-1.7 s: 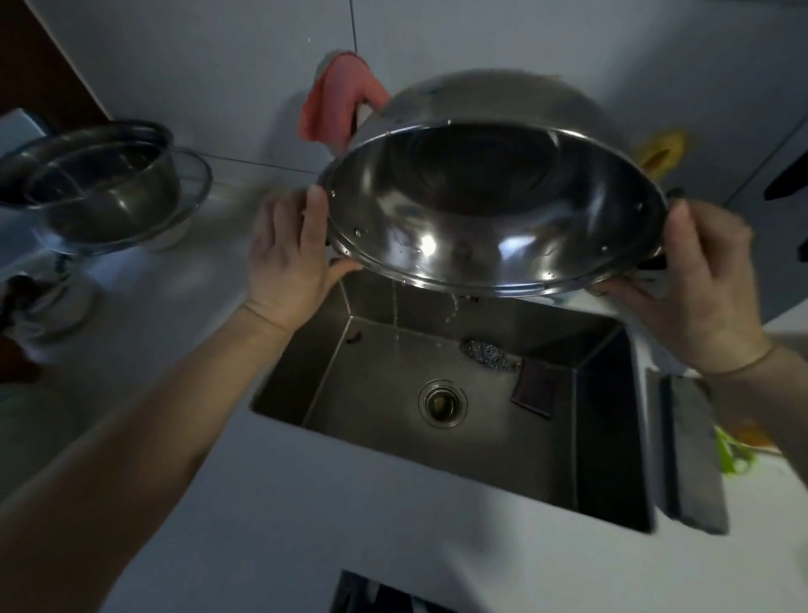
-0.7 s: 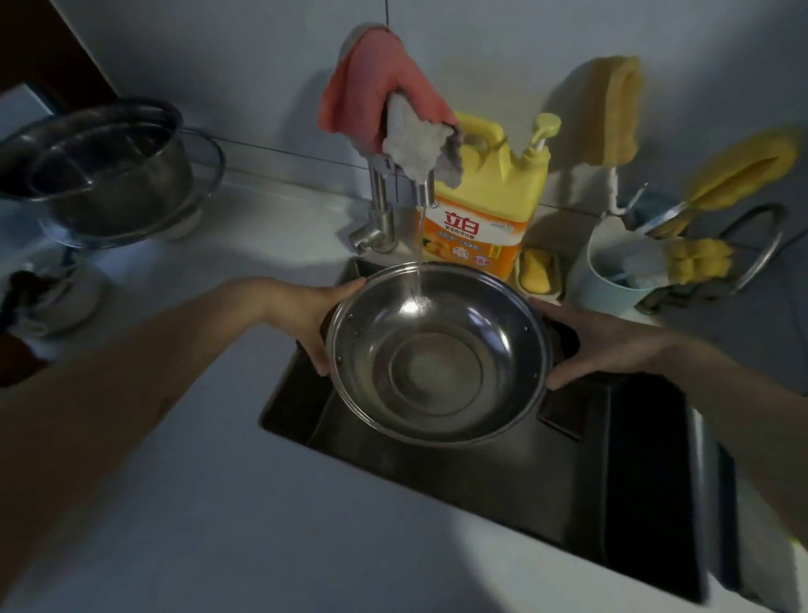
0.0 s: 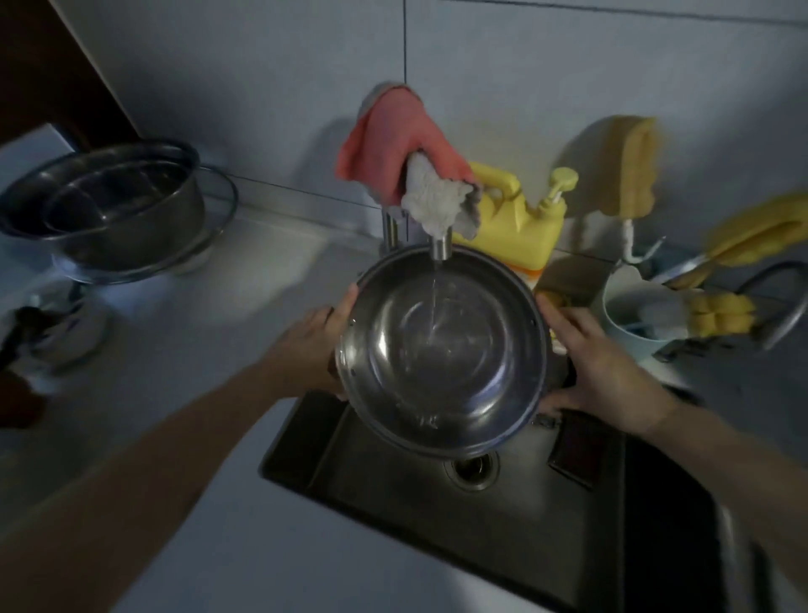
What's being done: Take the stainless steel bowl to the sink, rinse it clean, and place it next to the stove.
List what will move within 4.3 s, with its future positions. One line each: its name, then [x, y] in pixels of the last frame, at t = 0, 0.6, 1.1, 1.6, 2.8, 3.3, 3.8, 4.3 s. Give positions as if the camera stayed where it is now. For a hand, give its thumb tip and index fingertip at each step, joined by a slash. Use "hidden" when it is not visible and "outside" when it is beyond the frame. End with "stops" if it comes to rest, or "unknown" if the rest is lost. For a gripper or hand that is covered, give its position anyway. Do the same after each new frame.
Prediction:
stainless steel bowl with black handles: [442, 350] [415, 402] [460, 371] [530, 313] [432, 332] [457, 335] [428, 334] [479, 332]
left hand: [355, 398]/[350, 284] [308, 400]/[392, 304] [366, 413]/[365, 307] [378, 347]/[343, 293] [350, 370]/[323, 319] [370, 370]/[352, 315] [345, 370]/[316, 318] [390, 372]/[371, 303]
right hand: [534, 412]/[540, 294] [510, 466]/[505, 354] [542, 435]/[570, 333] [650, 384]/[751, 336] [524, 375]/[531, 296] [549, 382]/[557, 301] [521, 374]/[528, 297] [574, 377]/[591, 294]

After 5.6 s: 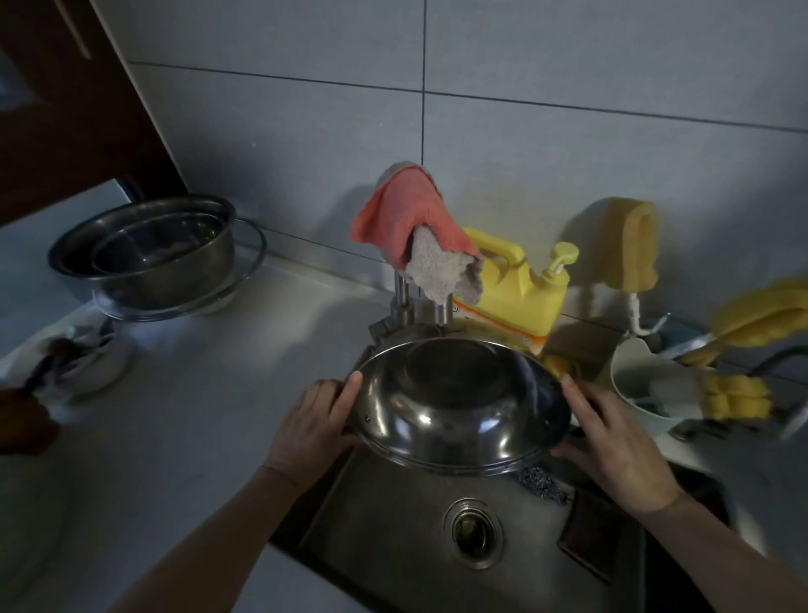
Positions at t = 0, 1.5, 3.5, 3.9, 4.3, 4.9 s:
stainless steel bowl with black handles: [460, 398] [420, 435] [418, 480] [444, 485] [464, 450] [478, 400]
left hand: [369, 430]/[351, 366] [327, 481]/[331, 368] [319, 486]/[370, 368] [345, 522]/[356, 414] [334, 462]/[327, 397] [262, 386]/[116, 331]
right hand: [556, 455]/[563, 366] [508, 479]/[513, 367] [508, 553]/[515, 417] [533, 555]/[553, 450] [580, 523]/[628, 456] [715, 537]/outside

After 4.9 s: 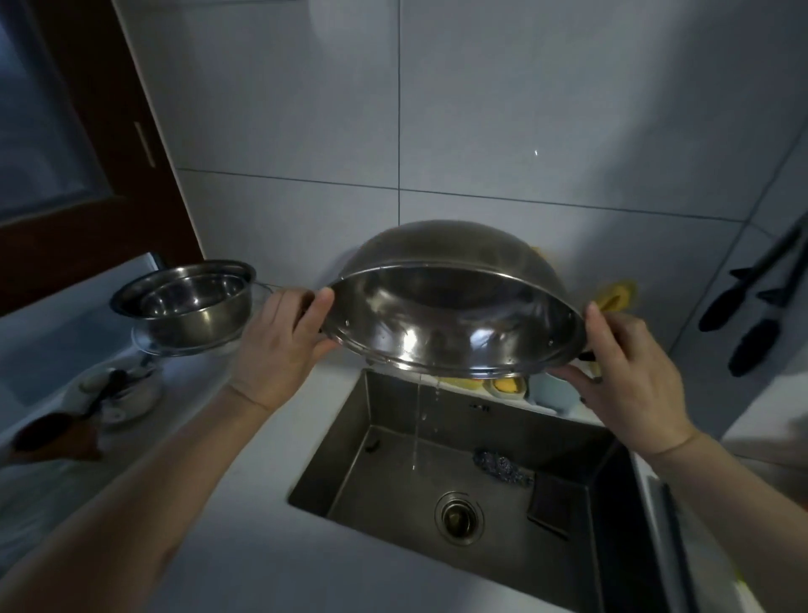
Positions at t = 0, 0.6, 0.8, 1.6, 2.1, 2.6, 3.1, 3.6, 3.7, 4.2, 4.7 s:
stainless steel bowl with black handles: [454, 301] [467, 268] [469, 272] [473, 402] [494, 474] [503, 521] [503, 534] [504, 532] [504, 534] [503, 533] [507, 523]
left hand: [343, 333]/[324, 277] [340, 300]/[311, 245] [344, 304]/[318, 248] [380, 441]/[391, 351] [433, 493]/[431, 415] [459, 528]/[461, 459] [444, 523]/[435, 472] [399, 360]/[392, 354] [404, 357]/[399, 356] [457, 514]/[434, 469] [453, 539]/[468, 466]
right hand: [555, 360]/[590, 293] [582, 336]/[628, 273] [577, 337]/[621, 271] [557, 471]/[561, 377] [562, 516]/[564, 434] [568, 551]/[554, 473] [571, 564]/[558, 479] [562, 563]/[557, 481] [564, 564]/[562, 481] [568, 579]/[560, 484] [568, 587]/[558, 485]

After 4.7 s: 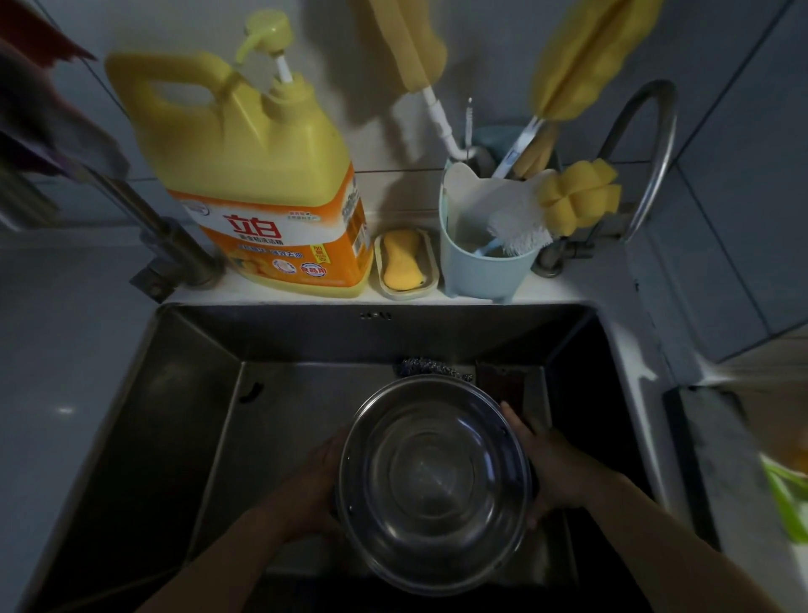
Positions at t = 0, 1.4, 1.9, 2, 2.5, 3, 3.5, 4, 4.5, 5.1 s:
stainless steel bowl with black handles: [436, 483] [425, 538] outside hidden hidden hidden hidden hidden hidden hidden
left hand: [359, 533]/[364, 424] outside/[247, 389] unknown
right hand: [525, 535]/[504, 397] outside/[618, 377] unknown

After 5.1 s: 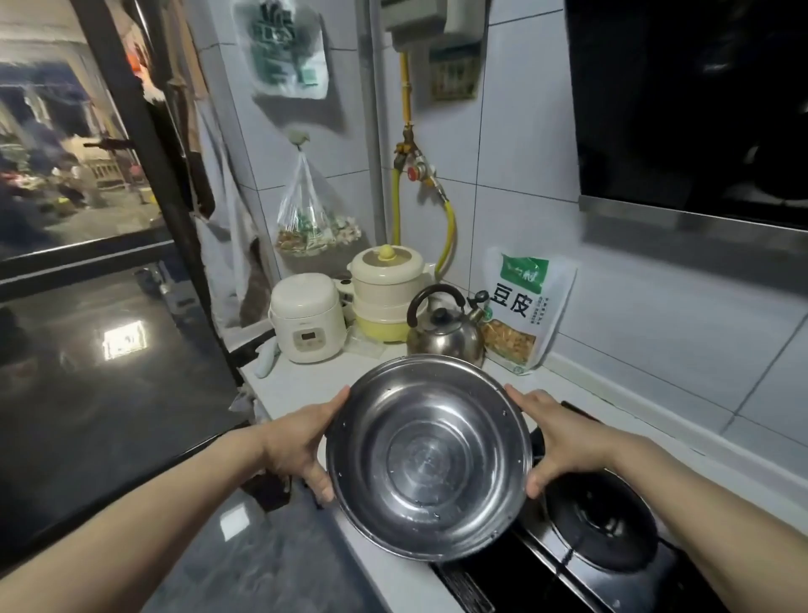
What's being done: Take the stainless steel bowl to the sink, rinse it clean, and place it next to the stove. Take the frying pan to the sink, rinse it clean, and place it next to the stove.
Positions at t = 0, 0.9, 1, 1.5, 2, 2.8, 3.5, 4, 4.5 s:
stainless steel bowl with black handles: [429, 458] [425, 446] [424, 446] [421, 445] [439, 441] [439, 441] hidden hidden hidden
left hand: [342, 495]/[353, 377] [357, 455]/[381, 378] [357, 455]/[380, 380] [353, 447]/[375, 384] [385, 414]/[387, 365] outside unknown
right hand: [522, 502]/[504, 380] [488, 472]/[489, 394] [489, 472]/[484, 397] [482, 479]/[479, 418] [539, 472]/[573, 404] unknown

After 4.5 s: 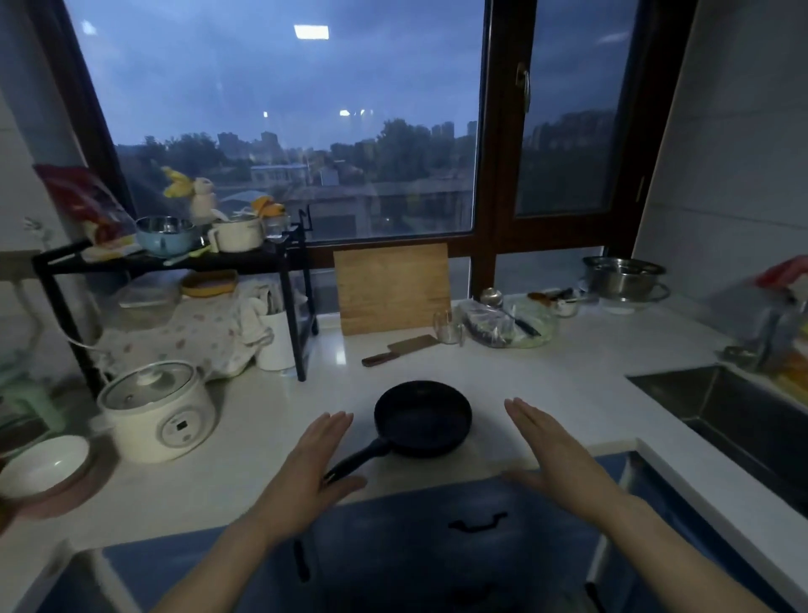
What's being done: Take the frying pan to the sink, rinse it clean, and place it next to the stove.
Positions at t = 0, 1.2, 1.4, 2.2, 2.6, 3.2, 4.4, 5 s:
black frying pan: [423, 418] [423, 418] [426, 417] [433, 407] [497, 382] [711, 383] hidden hidden
left hand: [364, 480]/[349, 412] [414, 426]/[389, 392] [410, 430]/[384, 401] [419, 421]/[397, 377] [478, 392]/[462, 347] [675, 386]/[676, 335] unknown
right hand: [498, 468]/[511, 395] [471, 421]/[459, 375] [472, 406]/[456, 378] [470, 417]/[456, 371] [530, 402]/[533, 353] [758, 424]/[784, 370] unknown

